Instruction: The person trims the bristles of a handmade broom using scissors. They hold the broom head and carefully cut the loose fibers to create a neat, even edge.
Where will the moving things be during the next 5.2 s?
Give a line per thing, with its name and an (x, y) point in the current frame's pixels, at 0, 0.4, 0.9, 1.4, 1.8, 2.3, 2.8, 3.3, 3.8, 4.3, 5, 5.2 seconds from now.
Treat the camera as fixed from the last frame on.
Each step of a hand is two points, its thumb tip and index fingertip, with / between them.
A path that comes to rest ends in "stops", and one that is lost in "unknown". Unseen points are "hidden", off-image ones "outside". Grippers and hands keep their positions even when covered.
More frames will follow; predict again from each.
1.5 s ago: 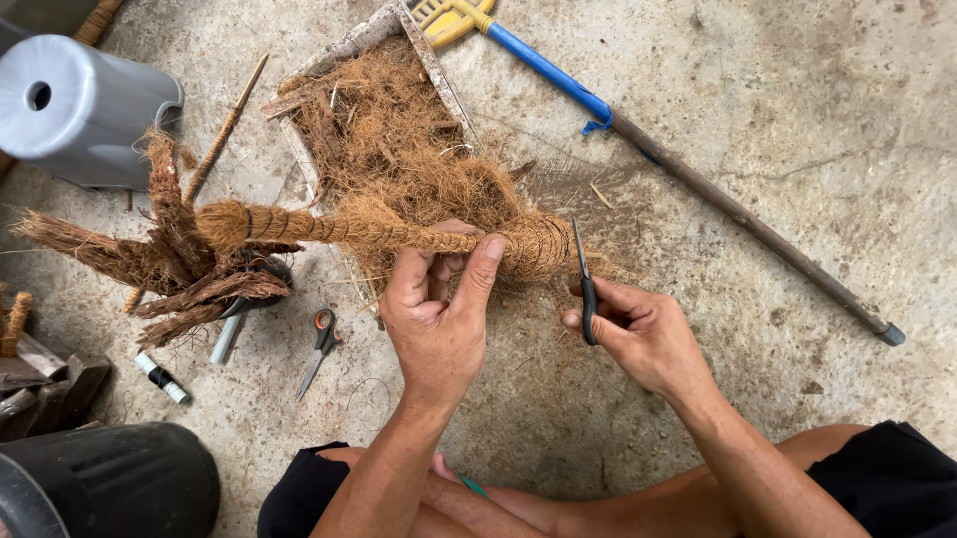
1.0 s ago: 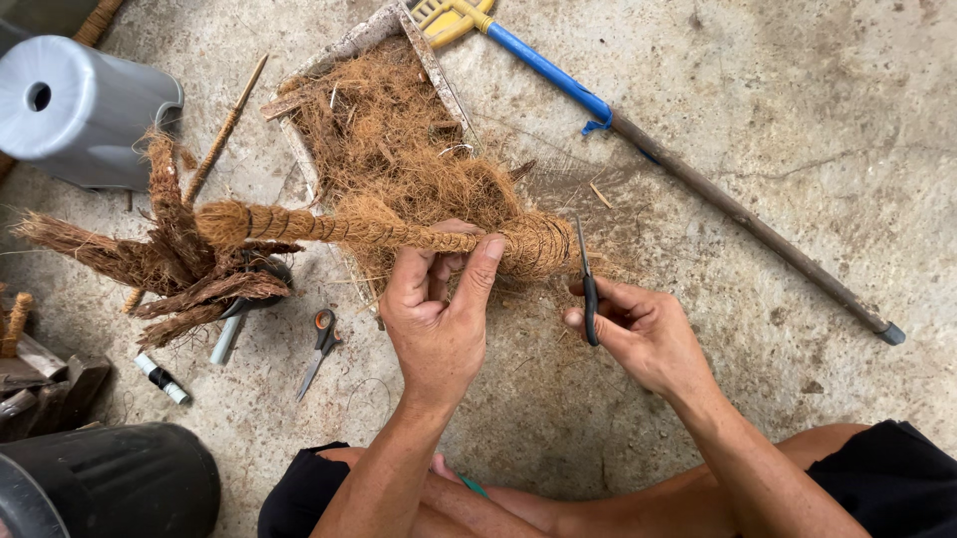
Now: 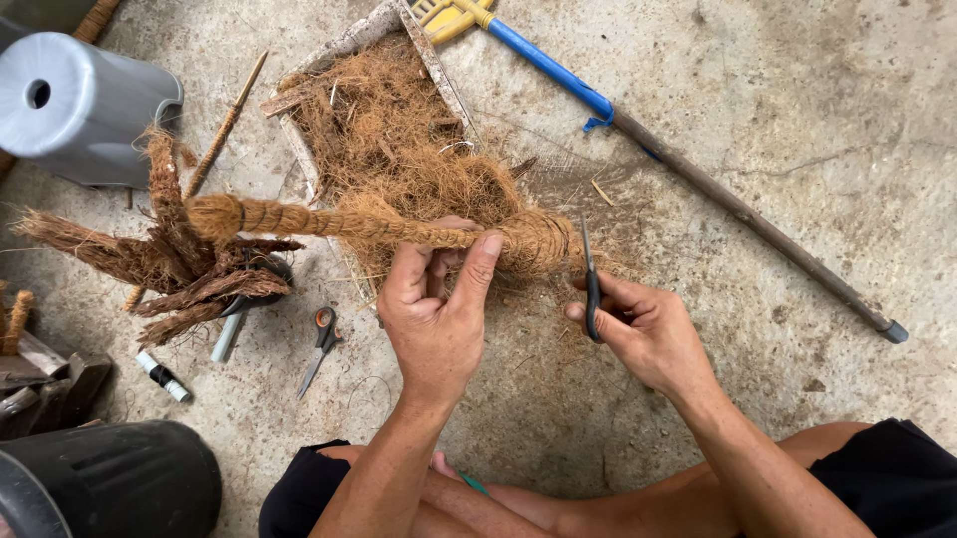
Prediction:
black-handled scissors: (591, 276) (588, 283) (575, 289) (577, 287) (581, 279) stops
left hand: (488, 246)/(471, 228) (468, 235)/(448, 233) (481, 241)/(459, 231) (482, 245)/(458, 234) (487, 250)/(462, 230) (495, 250)/(476, 238) (492, 250)/(473, 236) (491, 251)/(473, 230) (492, 250)/(476, 228) (489, 249)/(474, 231) (484, 248)/(473, 240) (486, 247)/(472, 240)

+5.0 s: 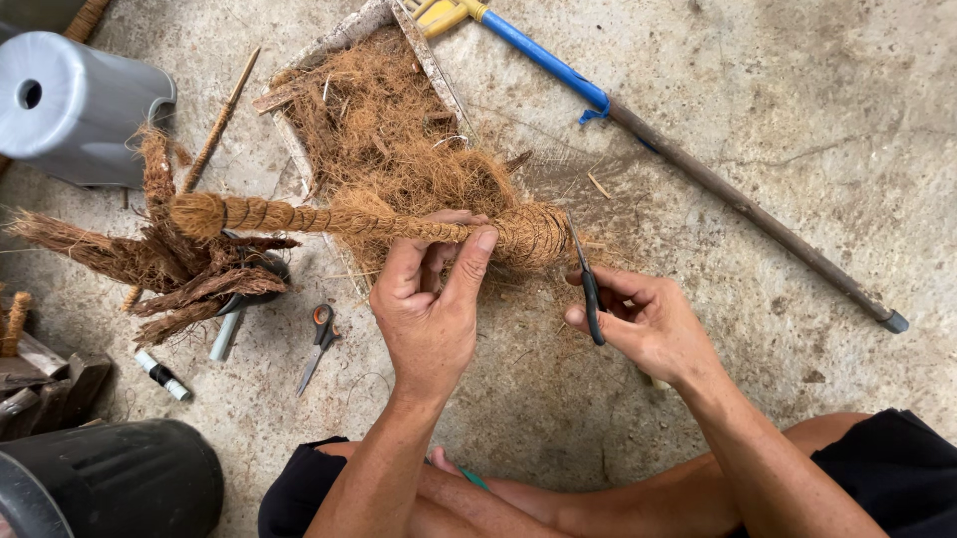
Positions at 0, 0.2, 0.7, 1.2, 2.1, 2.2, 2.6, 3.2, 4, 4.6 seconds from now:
coconut-fiber broom with wrapped handle: (520, 235) (521, 235) (520, 236) (515, 237) (516, 236) (515, 236) (500, 253) (433, 302) (425, 282) (355, 262)
black-handled scissors: (586, 278) (587, 275) (587, 271) (585, 284) (587, 277) (584, 277) (627, 257) (591, 325) (580, 342) (552, 329)
left hand: (482, 242)/(471, 234) (484, 241)/(470, 235) (483, 242)/(467, 220) (476, 237)/(461, 218) (477, 236)/(464, 222) (478, 239)/(463, 220) (459, 240)/(448, 242) (369, 256)/(367, 262) (517, 348)/(523, 321) (462, 310)/(465, 296)
right hand: (574, 318)/(577, 284) (573, 314)/(575, 284) (572, 314)/(576, 282) (571, 314)/(568, 288) (569, 311)/(574, 283) (569, 315)/(572, 286) (599, 285)/(609, 254) (596, 357)/(598, 320) (573, 366)/(566, 331) (550, 358)/(545, 324)

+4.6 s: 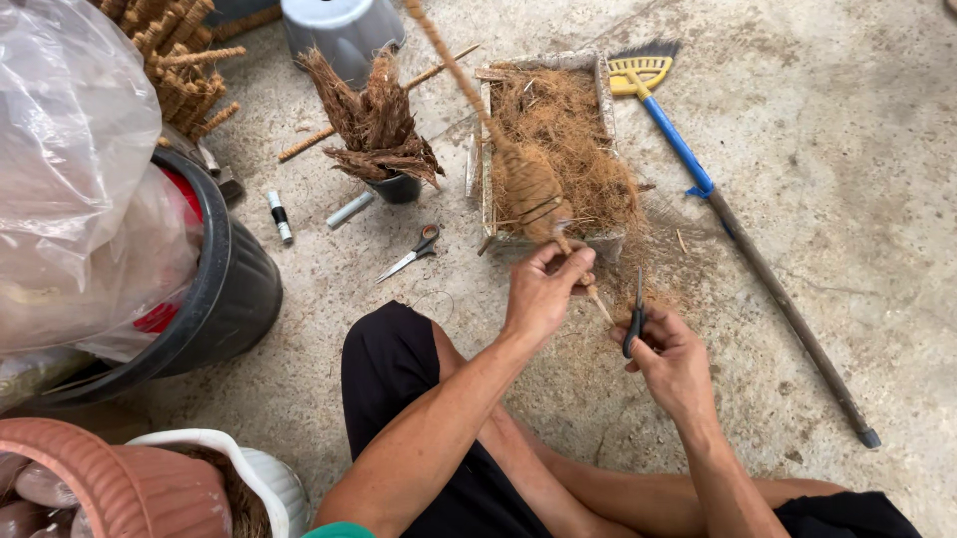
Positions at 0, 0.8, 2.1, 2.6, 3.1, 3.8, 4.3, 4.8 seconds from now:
coconut-fiber broom with wrapped handle: (528, 182) (619, 188) (702, 232) (721, 262) stops
black-handled scissors: (637, 312) (650, 318) (692, 349) stops
left hand: (587, 257)/(589, 251) (614, 288)/(624, 260) (621, 303)/(651, 311) (626, 317)/(645, 325) (629, 319)/(643, 330) (627, 319)/(647, 331) (628, 321)/(619, 331) (628, 317)/(634, 327)
right hand: (626, 333)/(631, 308) (639, 348)/(647, 308) (704, 392)/(671, 361) (708, 403)/(677, 367) (706, 399)/(680, 368) (717, 404)/(682, 370) (703, 390)/(679, 364) (713, 399)/(680, 362)

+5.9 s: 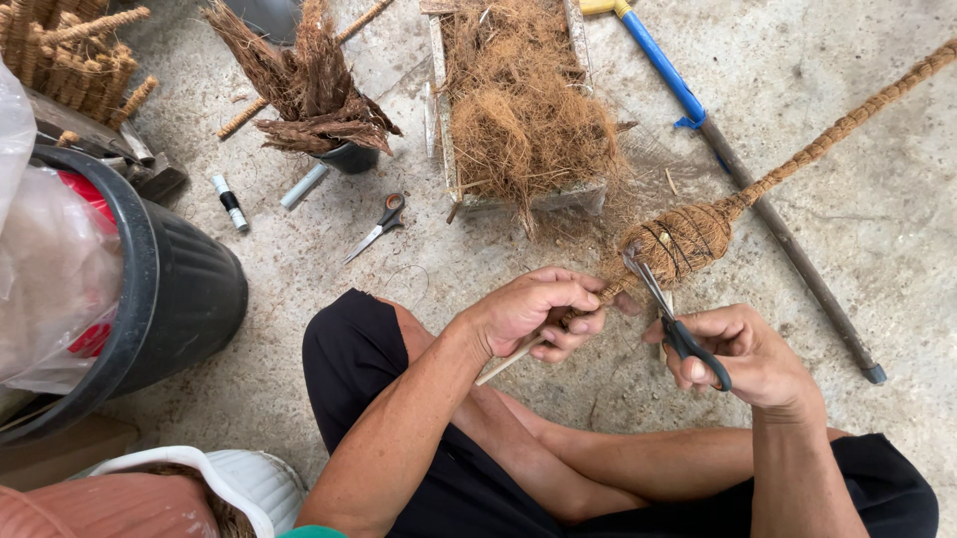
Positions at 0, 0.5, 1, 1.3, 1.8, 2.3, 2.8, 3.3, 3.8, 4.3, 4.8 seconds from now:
coconut-fiber broom with wrapped handle: (688, 236) (687, 233) (690, 238) (690, 239) (680, 236) (670, 229) (674, 238) (672, 241) stops
left hand: (594, 301)/(610, 313) (596, 300)/(618, 312) (598, 301)/(593, 313) (598, 303)/(587, 316) (595, 303)/(619, 308) (591, 304)/(621, 300) (593, 306)/(623, 302) (592, 310)/(618, 298) (593, 304)/(606, 308) (582, 300)/(592, 271) (581, 304)/(595, 274)
right hand: (686, 369)/(654, 340) (677, 373)/(651, 339) (671, 362)/(653, 336) (674, 364)/(651, 335) (665, 372)/(645, 343) (676, 355)/(649, 330) (675, 370)/(645, 341) (677, 358)/(650, 335) (667, 363)/(645, 340) (678, 360)/(651, 338) (666, 357)/(648, 334)

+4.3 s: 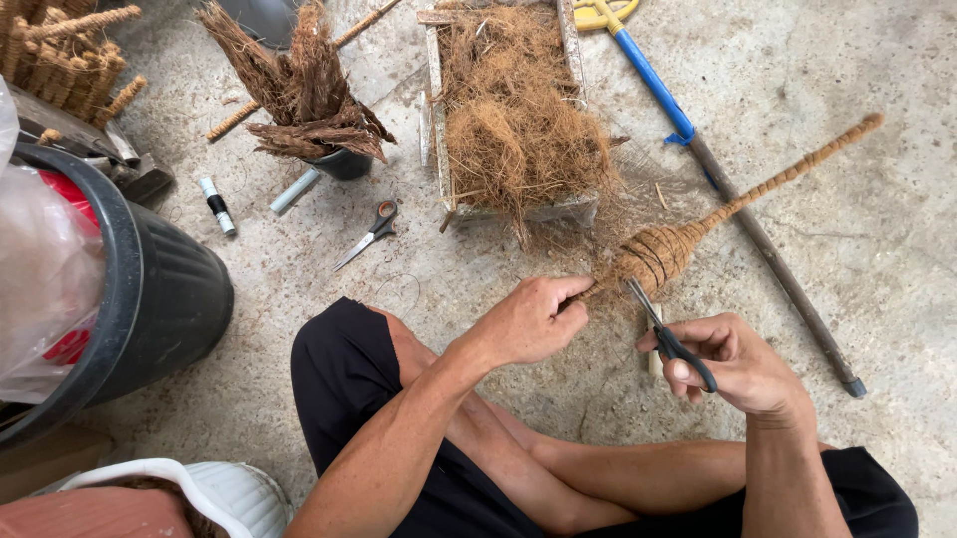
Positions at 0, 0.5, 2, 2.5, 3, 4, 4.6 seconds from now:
coconut-fiber broom with wrapped handle: (664, 251) (668, 258) (667, 239) (670, 242) (672, 245) (680, 249) (689, 253)

